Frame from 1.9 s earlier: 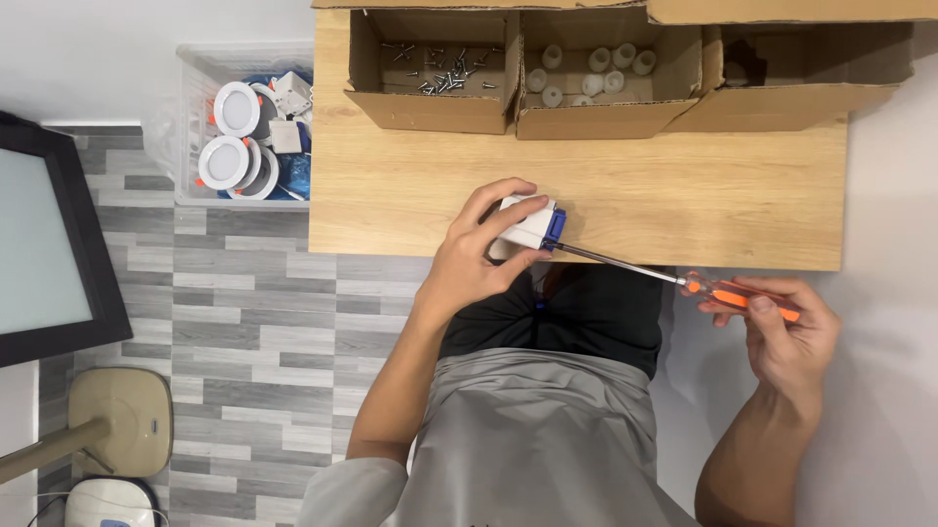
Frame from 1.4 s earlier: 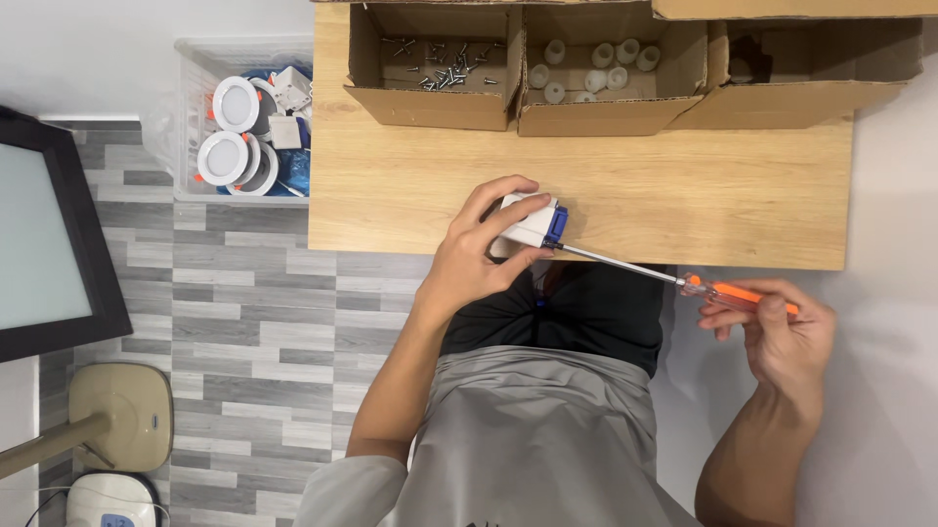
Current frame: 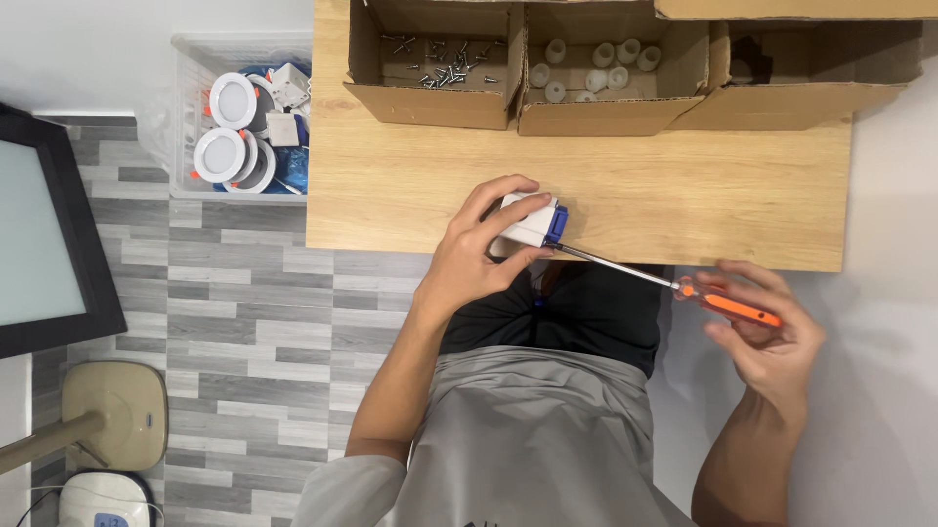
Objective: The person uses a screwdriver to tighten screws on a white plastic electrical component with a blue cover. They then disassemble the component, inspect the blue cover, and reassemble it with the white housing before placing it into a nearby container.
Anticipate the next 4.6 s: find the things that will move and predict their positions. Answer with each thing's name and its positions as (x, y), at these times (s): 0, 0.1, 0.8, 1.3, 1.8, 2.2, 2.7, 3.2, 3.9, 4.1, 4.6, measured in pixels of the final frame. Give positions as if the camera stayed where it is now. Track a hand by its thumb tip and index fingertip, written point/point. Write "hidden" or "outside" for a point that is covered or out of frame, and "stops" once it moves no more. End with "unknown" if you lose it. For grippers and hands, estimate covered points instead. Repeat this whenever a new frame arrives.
right hand: (707, 325)/(729, 288) (745, 293)/(711, 292) (746, 290)/(715, 285) (714, 316)/(729, 302) (710, 311)/(723, 304) (724, 294)/(705, 295) (697, 325)/(731, 283) (717, 320)/(729, 313) (715, 319)/(732, 307) (734, 334)/(725, 283) (708, 323)/(728, 319)

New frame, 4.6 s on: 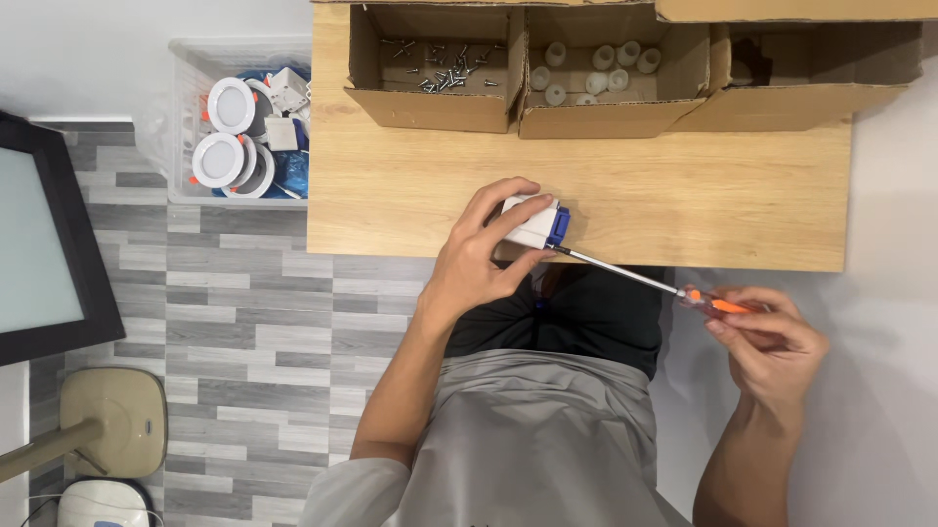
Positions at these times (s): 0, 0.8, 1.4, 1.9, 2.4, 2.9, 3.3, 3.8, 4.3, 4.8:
orange-handled screwdriver: (677, 291) (682, 292) (718, 291) (721, 286) (710, 271) (690, 274) (685, 274) (679, 276) stops
left hand: (552, 245)/(548, 200) (558, 250)/(551, 204) (555, 217)/(571, 217) (567, 233)/(560, 178) (571, 255)/(558, 208) (563, 248)/(557, 218) (569, 256)/(561, 217) stops
right hand: (710, 325)/(729, 322) (722, 321)/(737, 316) (760, 327)/(778, 320) (775, 320)/(791, 307) (790, 302)/(795, 287) (760, 299)/(769, 286) (762, 296)/(761, 282) (735, 301)/(746, 285) (745, 275)/(724, 289) (761, 316)/(743, 275)

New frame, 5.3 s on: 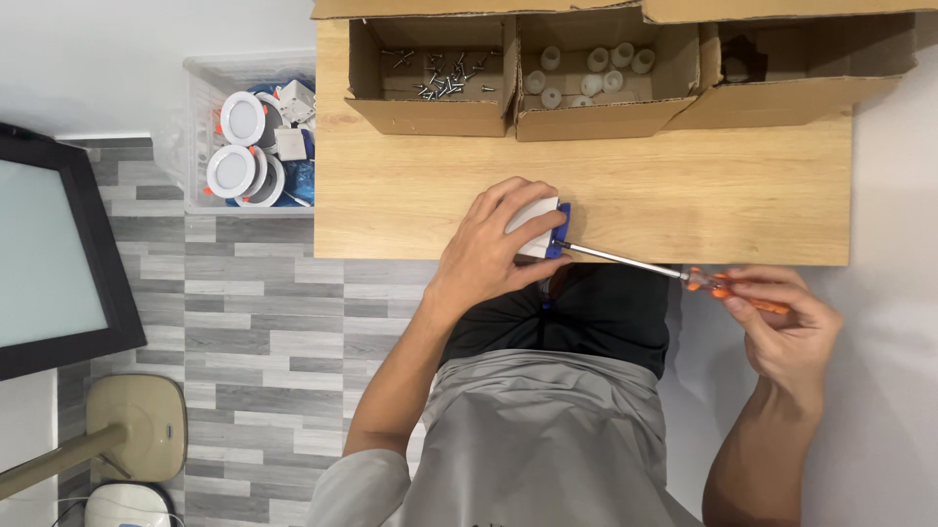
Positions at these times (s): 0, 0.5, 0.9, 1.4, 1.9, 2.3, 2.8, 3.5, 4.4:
orange-handled screwdriver: (680, 275) (680, 277) (681, 281) (687, 277) (686, 276) (678, 282) (679, 278) (690, 280) (718, 269)
white electrical component with blue cover: (538, 227) (538, 228) (538, 228) (539, 227) (539, 226) (536, 232) (542, 235) (547, 244) (547, 234)
left hand: (570, 254)/(559, 220) (571, 255)/(559, 219) (571, 255)/(559, 219) (571, 255)/(560, 219) (555, 247)/(561, 219) (548, 246)/(558, 217) (547, 247)/(564, 221) (566, 248)/(567, 237) (499, 129)/(492, 134)
right hand: (727, 297)/(739, 291) (736, 288)/(737, 277) (756, 273)/(728, 282) (728, 310)/(756, 279) (730, 310)/(744, 310) (737, 286)/(728, 285) (757, 283)/(723, 270) (731, 310)/(742, 302) (755, 313)/(779, 301)

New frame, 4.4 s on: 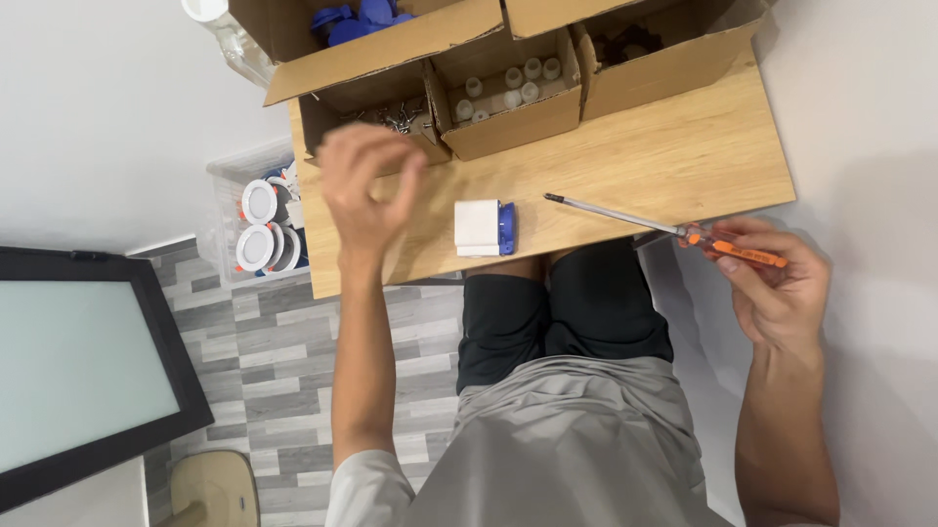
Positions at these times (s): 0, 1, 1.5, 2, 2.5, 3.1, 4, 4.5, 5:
orange-handled screwdriver: (674, 230) (647, 230) (633, 221) stops
white electrical component with blue cover: (484, 228) (471, 199) (481, 199) (486, 200) (490, 198) (489, 200) (489, 203) stops
left hand: (417, 150)/(412, 156) (499, 210)/(482, 209) (503, 214)/(499, 199) (509, 216)/(509, 199) (514, 220)/(513, 198) stops
right hand: (722, 263)/(738, 246) (726, 219)/(731, 216) (704, 216)/(713, 203) (704, 219)/(709, 205) (696, 218)/(700, 203) (704, 210)/(701, 201) (677, 236)/(687, 228) (674, 230)/(680, 211) (674, 211)/(669, 211)

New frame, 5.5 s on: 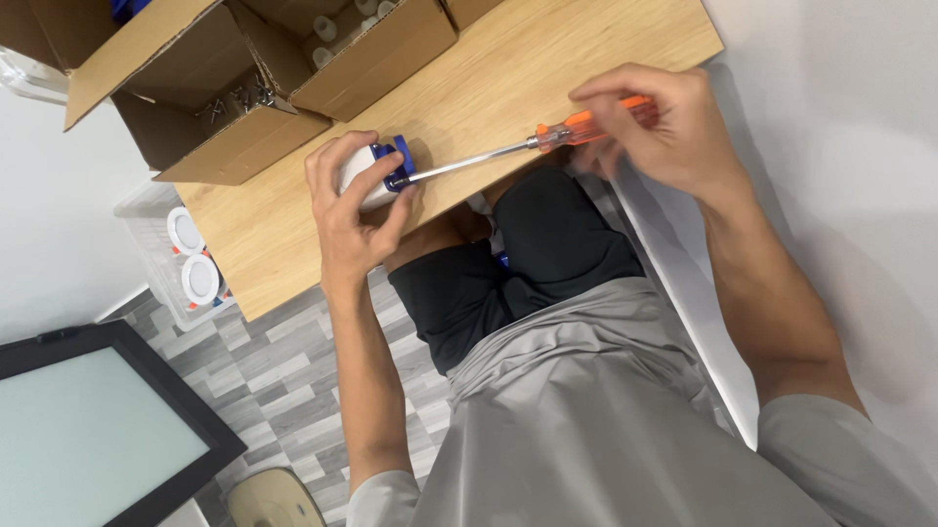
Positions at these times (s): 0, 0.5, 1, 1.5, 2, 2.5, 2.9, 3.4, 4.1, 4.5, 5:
orange-handled screwdriver: (533, 142) (533, 137) (533, 129) (536, 124) (539, 125) (541, 119) (545, 117) (549, 114) (560, 69) (577, 85) (567, 101)
white electrical component with blue cover: (375, 171) (370, 177) (366, 185) (366, 185) (366, 187) (365, 183) (366, 179) (360, 184) (333, 177) (342, 175) (358, 165)
left hand: (412, 182)/(401, 160) (393, 189)/(398, 164) (384, 195)/(391, 170) (384, 198)/(388, 177) (385, 195)/(387, 177) (388, 192)/(387, 172) (392, 188)/(388, 167) (388, 183)/(381, 176) (235, 116)/(213, 121) (393, 199)/(343, 131) (403, 170)/(367, 147)
right hand: (591, 100)/(577, 105) (582, 143)/(588, 86) (581, 121)/(588, 84) (583, 106)/(584, 87) (589, 103)/(588, 92) (584, 92)/(583, 90) (597, 118)/(602, 99) (602, 116)/(611, 102) (633, 42)/(646, 17) (658, 29)/(664, 18) (640, 54)/(648, 41)

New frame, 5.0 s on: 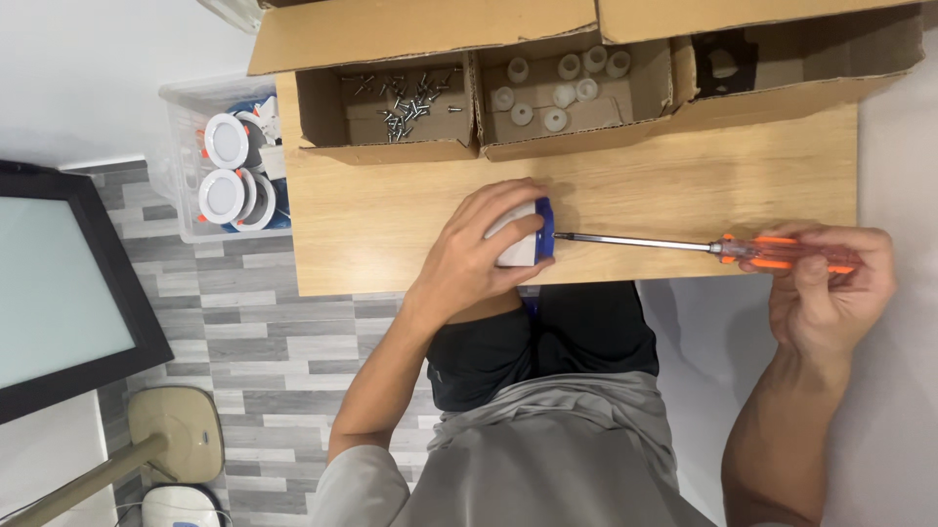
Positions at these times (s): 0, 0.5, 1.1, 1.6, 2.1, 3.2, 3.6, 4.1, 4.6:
orange-handled screwdriver: (712, 247) (699, 265) (693, 262) (685, 260) stops
left hand: (557, 254)/(540, 224) (544, 255)/(543, 236) (540, 254)/(549, 232) (535, 256)/(550, 233) stops
right hand: (811, 256)/(814, 241) (792, 278)/(796, 261) (779, 271)/(784, 255) (769, 244)/(749, 251) (736, 287)/(767, 275) (741, 255)/(744, 243) (729, 289)/(757, 250) (739, 277)/(757, 264) (738, 263)/(748, 241)

